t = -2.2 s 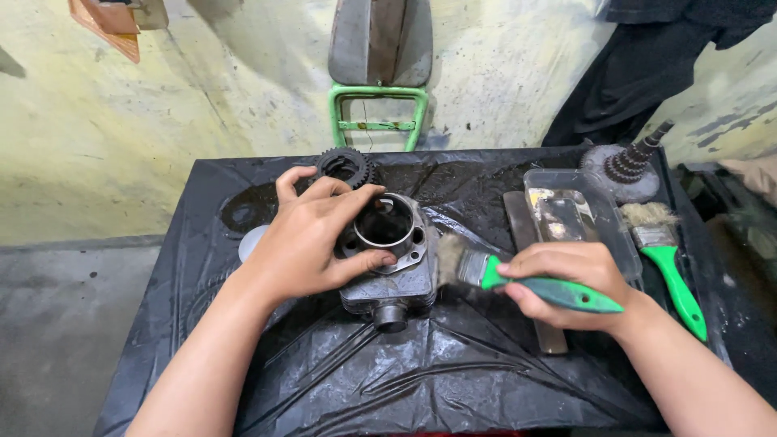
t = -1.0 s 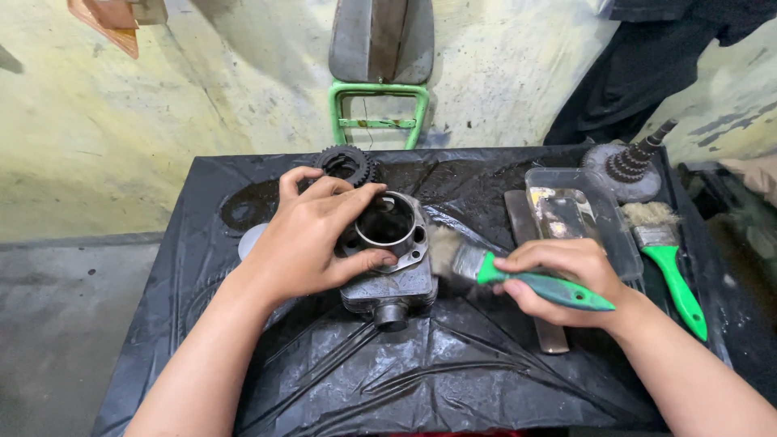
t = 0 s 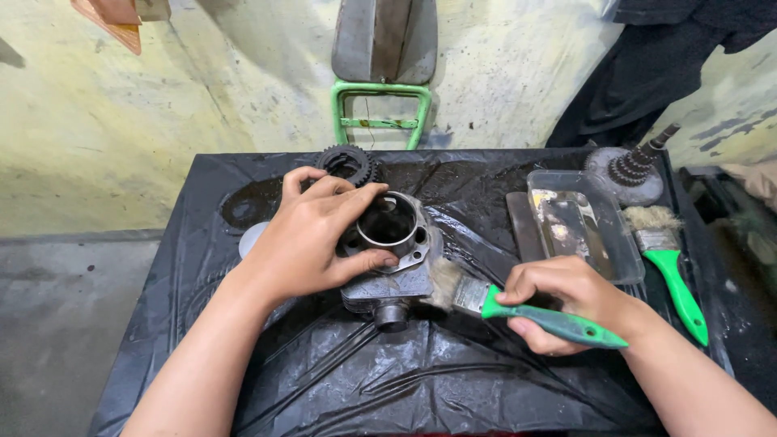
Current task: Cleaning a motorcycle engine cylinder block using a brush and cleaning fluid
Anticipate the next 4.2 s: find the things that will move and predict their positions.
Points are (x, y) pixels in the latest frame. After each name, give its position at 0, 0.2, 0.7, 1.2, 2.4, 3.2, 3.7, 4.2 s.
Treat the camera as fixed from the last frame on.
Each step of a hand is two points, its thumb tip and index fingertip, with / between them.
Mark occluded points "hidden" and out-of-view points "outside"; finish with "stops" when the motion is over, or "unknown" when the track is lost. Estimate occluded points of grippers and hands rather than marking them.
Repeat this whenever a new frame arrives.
paintbrush with green and grey handle: (522, 311) (516, 334) (502, 324) (505, 316) (507, 328) (522, 320) (519, 318) (521, 300)
right hand: (513, 323)/(519, 305) (511, 344)/(501, 334) (504, 349)/(495, 331) (499, 338)/(499, 316) (490, 337)/(486, 324) (506, 323)/(485, 310) (516, 325)/(486, 310) (516, 310)/(490, 292)

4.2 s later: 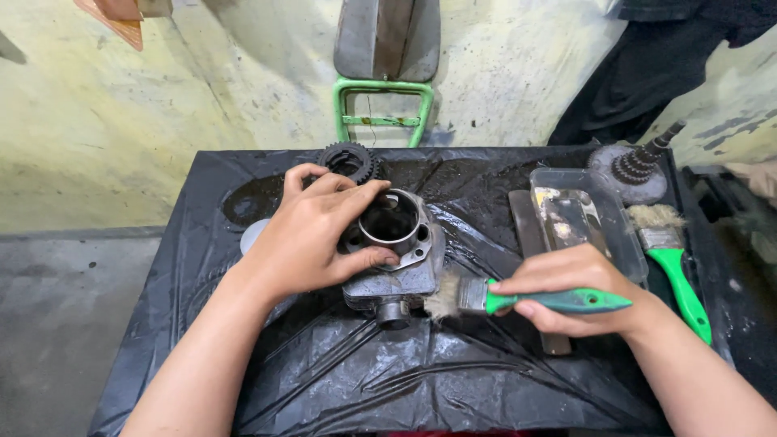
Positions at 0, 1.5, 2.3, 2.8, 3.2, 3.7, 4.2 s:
paintbrush with green and grey handle: (524, 299) (528, 286) (528, 286) (519, 271) (514, 269) (531, 305) (529, 291)
right hand: (519, 309)/(492, 291) (520, 295)/(493, 274) (519, 295)/(491, 275) (510, 285)/(495, 259) (507, 286)/(490, 257) (527, 311)/(510, 296) (519, 301)/(496, 280)

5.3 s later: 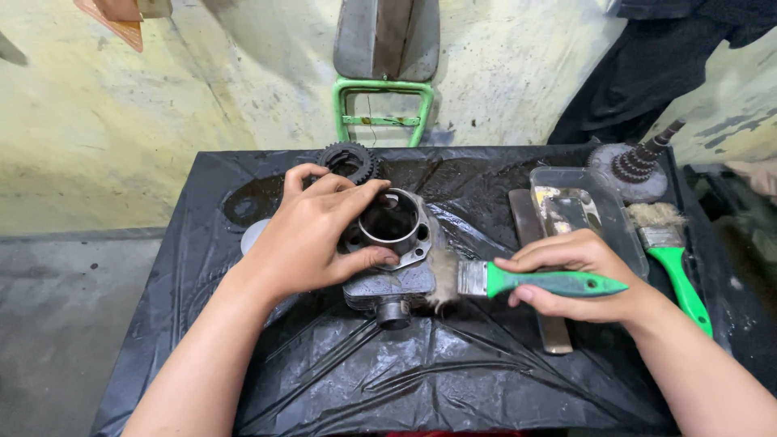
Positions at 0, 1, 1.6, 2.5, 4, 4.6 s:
paintbrush with green and grey handle: (524, 280) (531, 300) (524, 325) (517, 338) (521, 336) (526, 322)
left hand: (396, 262)/(387, 185) (397, 261)/(388, 185) (396, 261)/(387, 184) (398, 262)/(387, 185) (380, 268)/(384, 186) (375, 283)/(359, 152)
right hand: (520, 297)/(501, 276) (525, 307)/(518, 289) (514, 332)/(509, 315) (506, 343)/(507, 326) (518, 343)/(509, 327) (523, 329)/(515, 313)

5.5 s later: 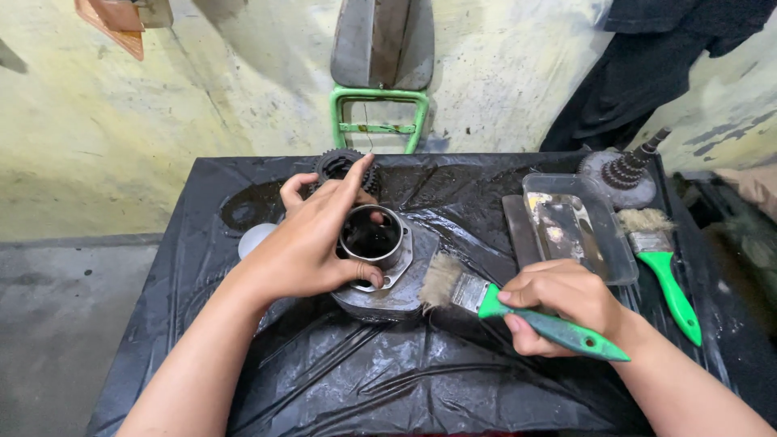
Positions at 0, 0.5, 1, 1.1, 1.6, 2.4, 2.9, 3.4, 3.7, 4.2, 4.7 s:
paintbrush with green and grey handle: (520, 313) (517, 315) (517, 293) (511, 310) (508, 317) (512, 285) (496, 294) (492, 270) (493, 293) (496, 284) (486, 263)
left hand: (387, 289)/(369, 157) (400, 274)/(349, 146) (373, 281)/(344, 142) (373, 281)/(344, 142) (380, 270)/(352, 146) (387, 262)/(355, 147) stops
right hand: (506, 314)/(509, 306) (505, 319)/(510, 311) (505, 299)/(508, 286) (505, 313)/(505, 303) (500, 323)/(502, 310) (500, 296)/(503, 274) (487, 305)/(488, 286) (488, 293)/(488, 264) (484, 307)/(483, 286) (490, 297)/(487, 276) (479, 288)/(478, 253)

